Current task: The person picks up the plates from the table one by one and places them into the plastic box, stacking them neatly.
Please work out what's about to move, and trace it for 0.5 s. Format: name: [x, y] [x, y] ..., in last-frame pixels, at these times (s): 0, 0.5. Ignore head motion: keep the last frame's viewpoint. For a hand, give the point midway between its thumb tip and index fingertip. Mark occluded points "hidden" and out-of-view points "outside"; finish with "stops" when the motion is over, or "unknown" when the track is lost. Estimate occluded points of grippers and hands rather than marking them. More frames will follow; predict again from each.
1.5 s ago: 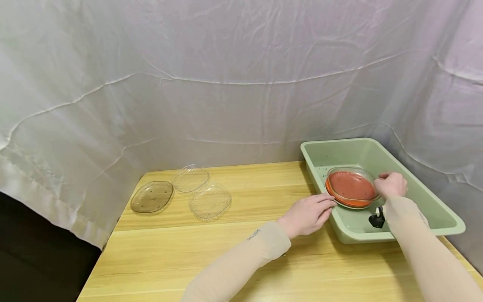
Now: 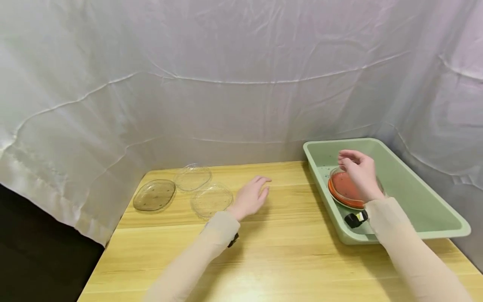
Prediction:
left hand: [272, 183] [232, 177]
right hand: [343, 156] [302, 157]

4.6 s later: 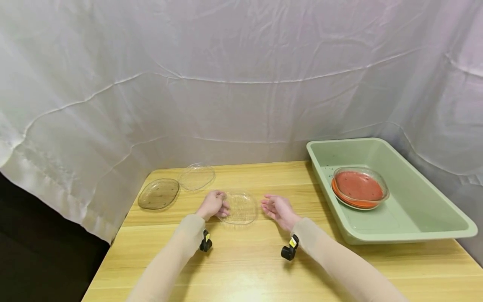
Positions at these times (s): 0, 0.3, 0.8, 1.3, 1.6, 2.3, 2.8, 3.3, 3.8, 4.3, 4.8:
clear plastic plate: [239, 208] [241, 205] [248, 199] [256, 198] [260, 201] [262, 202] [262, 201] [264, 200] [267, 195] [274, 184] [292, 171]
left hand: [227, 195] [230, 194] [238, 189] [246, 187] [249, 187] [251, 189] [249, 188] [244, 184] [241, 183] [247, 186] [265, 188]
right hand: [268, 201] [270, 200] [273, 196] [275, 191] [273, 191] [273, 195] [273, 196] [276, 195] [281, 192] [289, 181] [307, 168]

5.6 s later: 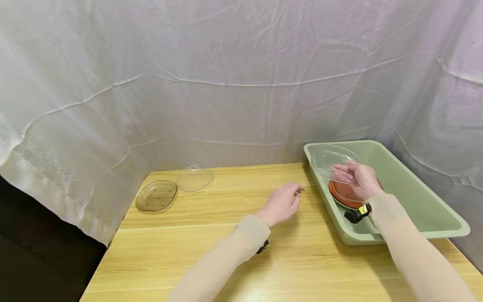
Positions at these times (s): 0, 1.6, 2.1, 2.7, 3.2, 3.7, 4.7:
clear plastic plate: [336, 164] [358, 176] [356, 181] stops
left hand: [303, 192] [333, 207] stops
right hand: [347, 161] [373, 174] [375, 177] [379, 175] [381, 173] [381, 175] [379, 181]

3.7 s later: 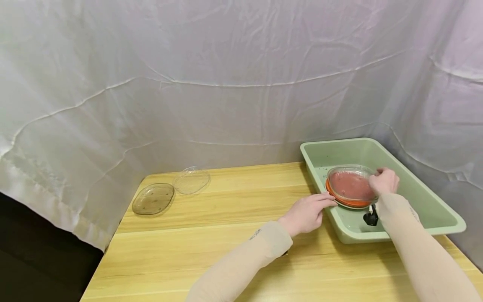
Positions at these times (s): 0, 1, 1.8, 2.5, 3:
right hand: [378, 173] [376, 179] [375, 180] [374, 172] [359, 160]

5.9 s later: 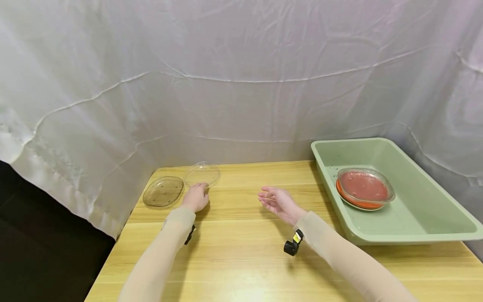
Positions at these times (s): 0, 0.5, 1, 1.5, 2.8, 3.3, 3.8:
clear plastic plate: [202, 175] [207, 180] [208, 183] [208, 183] [212, 186] [214, 187] [217, 185]
left hand: [209, 189] [212, 193] [201, 181] [198, 184] [198, 185] [199, 185] [202, 181]

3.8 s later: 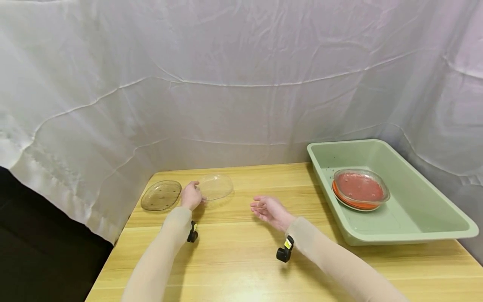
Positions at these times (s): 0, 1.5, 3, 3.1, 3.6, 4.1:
clear plastic plate: [214, 188] [254, 186] [264, 195] [265, 195] [268, 191] [275, 184]
left hand: [200, 184] [237, 180] [247, 186] [247, 185] [246, 180] [247, 177]
right hand: [257, 202] [276, 186] [273, 192] [273, 192] [277, 190] [287, 182]

